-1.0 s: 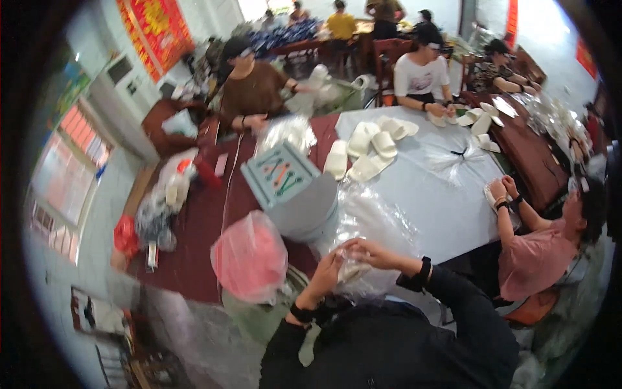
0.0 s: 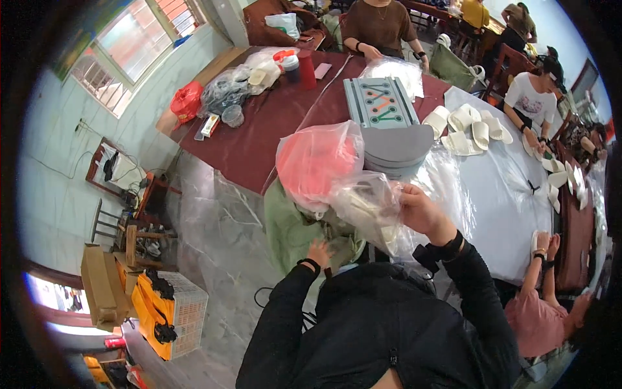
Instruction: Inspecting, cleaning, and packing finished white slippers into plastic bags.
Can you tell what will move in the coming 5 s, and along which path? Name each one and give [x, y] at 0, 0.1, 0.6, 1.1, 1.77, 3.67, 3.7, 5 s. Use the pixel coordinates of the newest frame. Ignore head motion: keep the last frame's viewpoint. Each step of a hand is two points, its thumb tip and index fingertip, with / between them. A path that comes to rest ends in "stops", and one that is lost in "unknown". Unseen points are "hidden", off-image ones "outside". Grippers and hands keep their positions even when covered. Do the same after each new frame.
clear plastic bag of white slippers: [369, 212] [360, 217] [392, 208] [335, 224] [343, 222] [359, 237] [356, 237] hidden
green woven sack: [301, 231] [301, 231] [309, 234] [297, 239] [295, 241] [308, 250] [307, 250] [350, 264]
left hand: [327, 265]/[333, 249] [329, 264]/[337, 246] [346, 260]/[350, 242] [353, 263]/[354, 256] [345, 253]/[346, 246] [291, 297]/[301, 292] [291, 297]/[300, 291] [317, 271]/[321, 271]
right hand: [394, 189]/[389, 191] [391, 185]/[386, 190] [422, 186]/[415, 188] [357, 199]/[351, 204] [366, 191]/[365, 196] [380, 245]/[376, 246] [380, 246]/[376, 247] [328, 362]/[327, 360]

